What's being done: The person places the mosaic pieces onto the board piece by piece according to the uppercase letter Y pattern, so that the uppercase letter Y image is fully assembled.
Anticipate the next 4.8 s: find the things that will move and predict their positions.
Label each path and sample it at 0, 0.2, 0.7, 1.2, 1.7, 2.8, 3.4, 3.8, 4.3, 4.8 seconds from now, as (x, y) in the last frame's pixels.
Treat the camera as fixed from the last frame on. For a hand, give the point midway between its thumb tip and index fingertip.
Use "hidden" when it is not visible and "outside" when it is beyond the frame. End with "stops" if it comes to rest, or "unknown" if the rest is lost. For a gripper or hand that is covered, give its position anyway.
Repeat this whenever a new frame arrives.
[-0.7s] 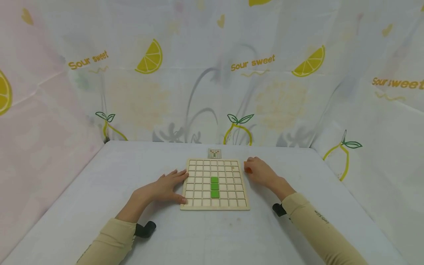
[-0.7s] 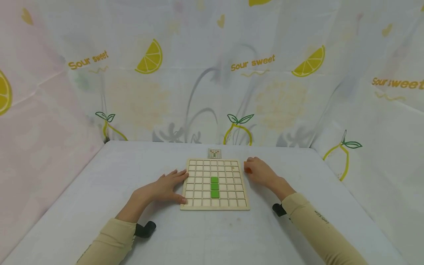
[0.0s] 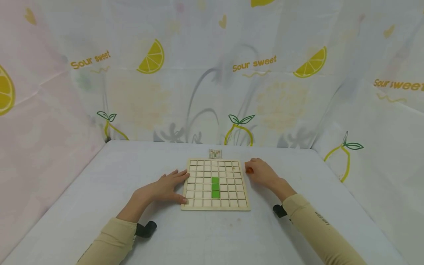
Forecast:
orange square mosaic tile: (250, 170) (250, 170) (250, 171) (249, 170) (244, 168) (228, 168) (224, 168) (221, 167) (217, 167) (212, 167)
right hand: (244, 173) (244, 171) (245, 172) (246, 172) (241, 171) (226, 171) (221, 170) (219, 170) (214, 169) (209, 170)

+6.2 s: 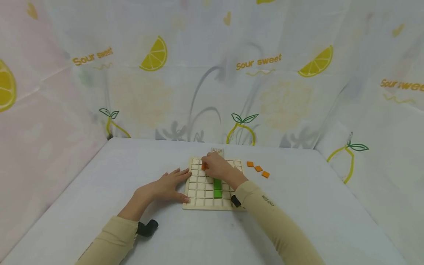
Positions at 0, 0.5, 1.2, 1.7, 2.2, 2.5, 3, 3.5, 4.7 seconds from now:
right hand: (202, 170) (199, 167) (198, 168) (201, 169) (204, 170) (207, 169) (216, 168) (225, 167) (246, 165)

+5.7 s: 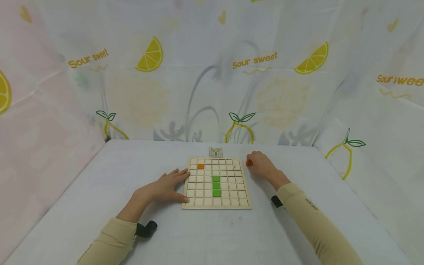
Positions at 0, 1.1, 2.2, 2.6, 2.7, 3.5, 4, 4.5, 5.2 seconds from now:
orange square mosaic tile: (249, 163) (244, 162) (234, 164) (230, 164) (229, 165) (218, 168) (215, 169) (213, 171) (210, 172)
right hand: (247, 166) (241, 165) (232, 167) (228, 168) (226, 168) (216, 171) (212, 174) (210, 174) (208, 175)

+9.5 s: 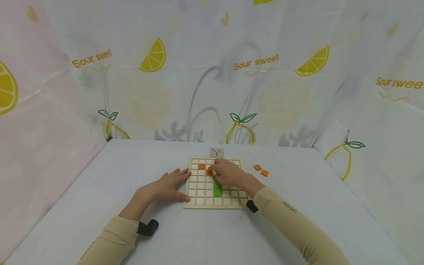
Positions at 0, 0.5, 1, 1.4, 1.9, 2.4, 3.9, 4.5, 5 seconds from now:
right hand: (208, 173) (215, 171) (223, 170) (231, 170) (236, 168) (244, 168) (255, 170) (254, 170) (249, 169)

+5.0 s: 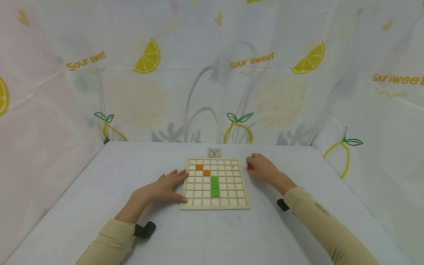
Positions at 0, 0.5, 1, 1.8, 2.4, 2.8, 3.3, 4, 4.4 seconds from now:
orange square mosaic tile: (250, 166) (242, 164) (232, 167) (223, 172) stops
right hand: (246, 169) (238, 168) (230, 171) (220, 176) (219, 176) (220, 175) (226, 174) (236, 172) (242, 172)

